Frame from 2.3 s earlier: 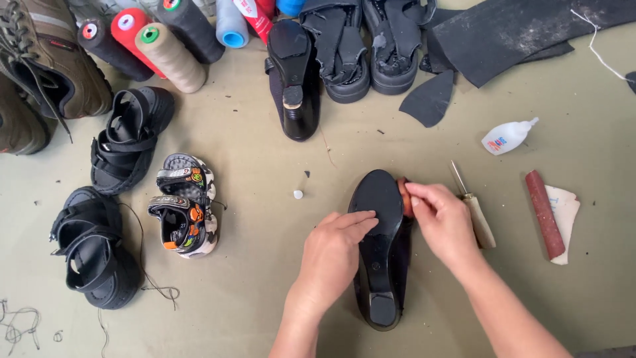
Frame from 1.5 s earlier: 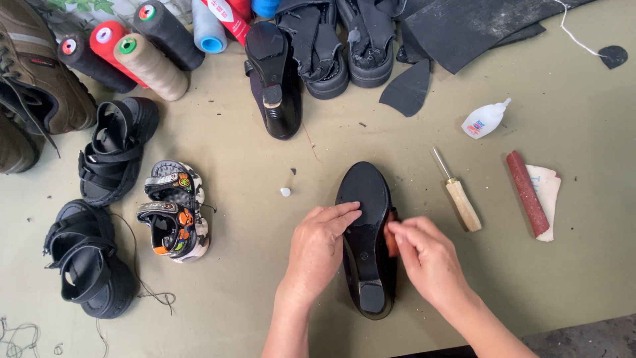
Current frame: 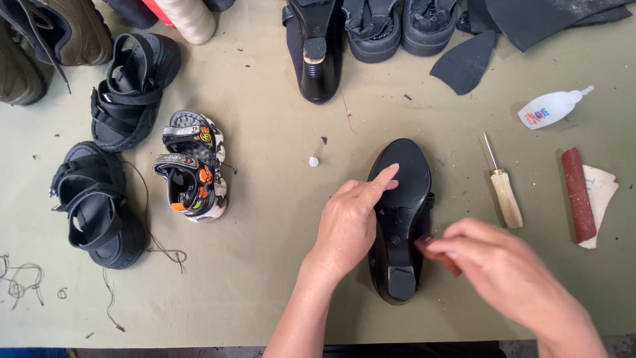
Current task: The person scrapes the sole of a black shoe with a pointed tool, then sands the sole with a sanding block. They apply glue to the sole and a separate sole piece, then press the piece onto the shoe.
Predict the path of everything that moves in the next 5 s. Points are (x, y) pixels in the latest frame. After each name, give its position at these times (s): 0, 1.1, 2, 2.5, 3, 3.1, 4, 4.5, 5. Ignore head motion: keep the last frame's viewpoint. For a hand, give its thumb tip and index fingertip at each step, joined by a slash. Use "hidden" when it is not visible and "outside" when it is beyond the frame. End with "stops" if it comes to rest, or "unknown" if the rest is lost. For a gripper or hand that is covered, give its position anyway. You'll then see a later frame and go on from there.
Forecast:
small reddish-brown sandpaper piece: (437, 254) (439, 271) (434, 313) (434, 292) (435, 294) (439, 298) (433, 320) (578, 233) outside
left hand: (350, 213)/(393, 168) (408, 303)/(390, 266) (414, 294)/(406, 269) (417, 301)/(412, 270) (403, 301)/(410, 268) (401, 302)/(408, 269) (399, 305)/(409, 276) (399, 304)/(401, 273) (401, 305)/(391, 271)
right hand: (447, 255)/(430, 253) (448, 279)/(439, 266) (436, 319)/(424, 304) (433, 298)/(426, 278) (431, 298)/(424, 280) (435, 302)/(427, 287) (431, 320)/(422, 315) (580, 238)/(577, 230) outside

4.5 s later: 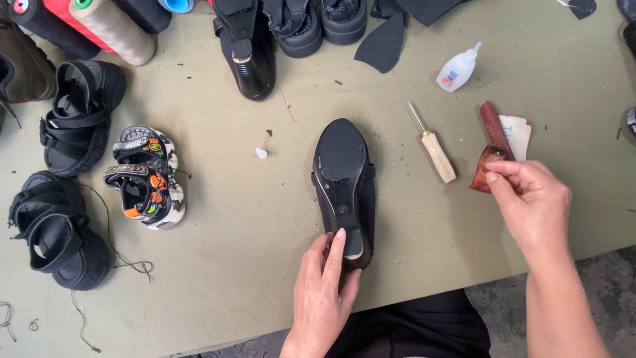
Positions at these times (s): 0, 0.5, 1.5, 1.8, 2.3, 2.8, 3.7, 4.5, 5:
small reddish-brown sandpaper piece: (488, 169) (542, 110) (508, 89) stops
wooden-handled awl: (432, 145) (432, 145) (431, 141) (425, 131) (362, 94) (331, 89) (359, 150) (399, 176) (380, 205)
left hand: (351, 266)/(340, 233) (354, 268)/(334, 234) (357, 263)/(323, 231) (337, 247)/(309, 210) (325, 182)/(331, 161) (319, 189)/(330, 164) (310, 191)/(327, 166) (292, 216)/(298, 194) (346, 255)/(321, 223)
right hand: (495, 175)/(490, 168) (545, 122)/(548, 110) (435, 162)/(441, 136) (421, 160)/(434, 119) (351, 97)/(352, 85) (320, 93)/(318, 92) (354, 153)/(353, 139) (397, 177)/(397, 159) (383, 206)/(377, 189)

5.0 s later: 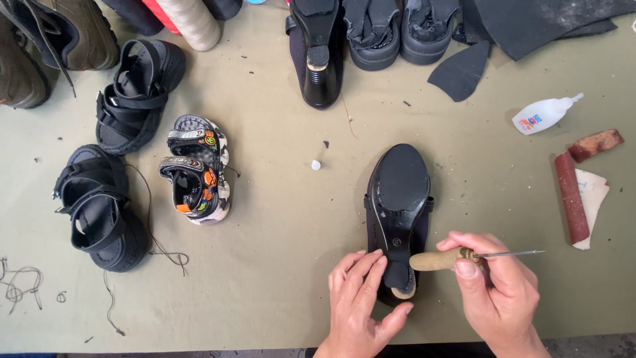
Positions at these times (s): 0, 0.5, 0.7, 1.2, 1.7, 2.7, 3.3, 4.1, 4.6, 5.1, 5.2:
wooden-handled awl: (460, 259) (469, 259) (470, 260) (473, 268) (461, 292) (436, 283) (474, 305) (450, 296) (451, 296) (445, 307) (460, 304)
small black rubber heel piece: (396, 275) (404, 280) (405, 285) (404, 286) (400, 280) (399, 283) stops
left hand: (409, 300)/(384, 259) (418, 291)/(403, 265) (419, 290)/(408, 269) (423, 288)/(404, 263) (414, 305)/(405, 291) (410, 311)/(402, 293) (407, 308)/(401, 293) (411, 317)/(403, 297) (384, 295)/(395, 285) (364, 289)/(381, 263) (365, 290)/(382, 266)
right hand: (465, 261)/(455, 238) (474, 262)/(465, 240) (476, 264)/(467, 241) (478, 272)/(468, 248) (457, 301)/(449, 272) (433, 287)/(425, 267) (469, 317)/(466, 281) (434, 297)/(424, 275) (444, 302)/(448, 275) (437, 307)/(425, 288) (452, 306)/(437, 288)

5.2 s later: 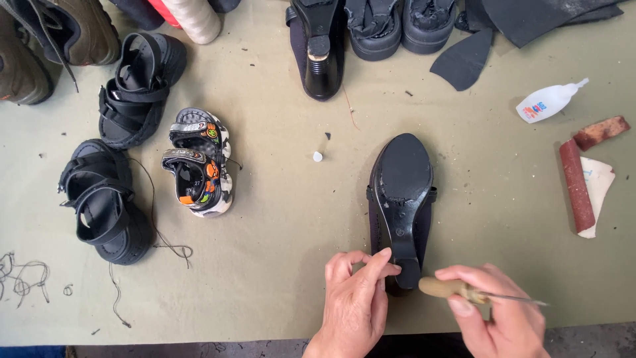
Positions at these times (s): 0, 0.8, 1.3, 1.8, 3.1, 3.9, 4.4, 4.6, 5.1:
wooden-handled awl: (465, 291) (447, 256) (490, 235) (484, 175) stops
oval black rubber sole piece: (404, 167) (404, 167) (404, 167) (404, 167) (404, 167) (409, 156) (386, 144) (365, 149) (357, 177)
left hand: (369, 279)/(386, 253) (380, 278)/(392, 262) (400, 285)/(398, 266) (421, 290)/(396, 251) (397, 226)/(395, 198) (395, 172)/(399, 176) (355, 150)/(365, 139) (330, 159)/(340, 144) (324, 190)/(330, 182)
right hand: (456, 293)/(441, 276) (444, 266)/(443, 235) (481, 239)/(498, 206) (483, 184)/(498, 156) (456, 260)/(449, 235) (443, 271)/(436, 247) (449, 271)/(441, 248) (458, 265)/(451, 245) (526, 244)/(523, 223)

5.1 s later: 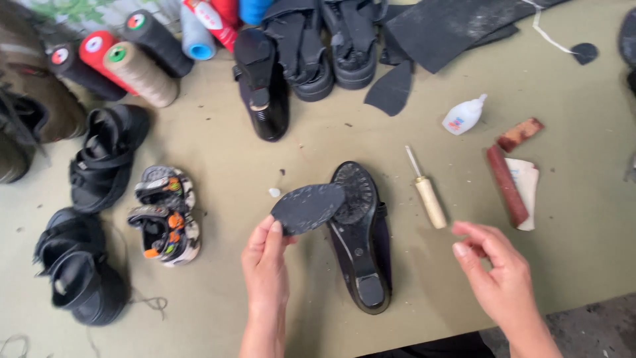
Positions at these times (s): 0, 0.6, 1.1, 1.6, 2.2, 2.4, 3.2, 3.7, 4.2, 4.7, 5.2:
small reddish-brown sandpaper piece: (520, 133) (520, 133) (530, 124) (516, 152) (541, 168) stops
small white glue bottle: (463, 116) (463, 116) (463, 116) (463, 116) (463, 116) (463, 115) (392, 277) (388, 256) (397, 248) (399, 230) (400, 227)
oval black rubber sole piece: (308, 208) (287, 240) (306, 245) (304, 247) (307, 242) (305, 246) (338, 230) (359, 231) (346, 229) (299, 232) (300, 233)
left hand: (276, 225)/(283, 216) (265, 265)/(264, 254) (280, 272)/(281, 253) (282, 278)/(279, 258) (291, 275)/(291, 255) (287, 278)/(289, 259) (314, 269)/(313, 245) (333, 268)/(332, 247) (322, 267)/(320, 243) (282, 269)/(278, 250) (285, 270)/(280, 250)
right hand: (461, 248)/(457, 229) (540, 160)/(543, 155) (524, 136)/(535, 114) (519, 163)/(523, 143) (476, 138)/(501, 106) (452, 126)/(474, 118) (391, 290)/(405, 282) (388, 268)/(387, 250) (395, 255)/(396, 249) (397, 235)/(398, 237) (397, 226)/(413, 234)

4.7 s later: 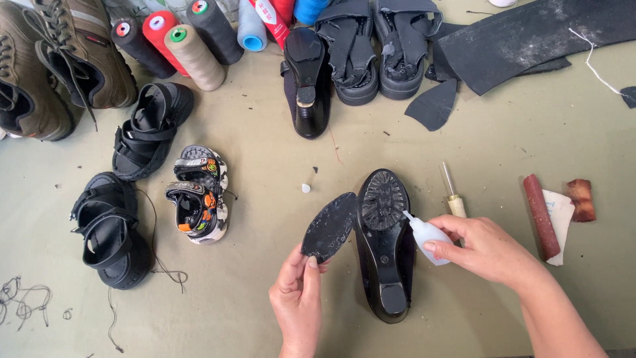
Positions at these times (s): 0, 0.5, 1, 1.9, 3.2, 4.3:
small white glue bottle: (431, 241) (432, 238) (428, 240) (494, 211) (550, 145) (550, 142)
oval black rubber sole piece: (330, 228) (331, 229) (336, 229) (349, 235) (339, 234) (337, 233)
left hand: (312, 261)/(309, 242) (313, 263)/(310, 242) (318, 261)/(314, 243) (329, 272)/(324, 246) (325, 267)/(318, 245) (323, 268)/(313, 247)
right hand: (429, 245)/(428, 248) (428, 237)/(444, 247) (427, 250)/(426, 244) (483, 227)/(493, 209) (526, 181)/(558, 157) (539, 147)/(563, 154)

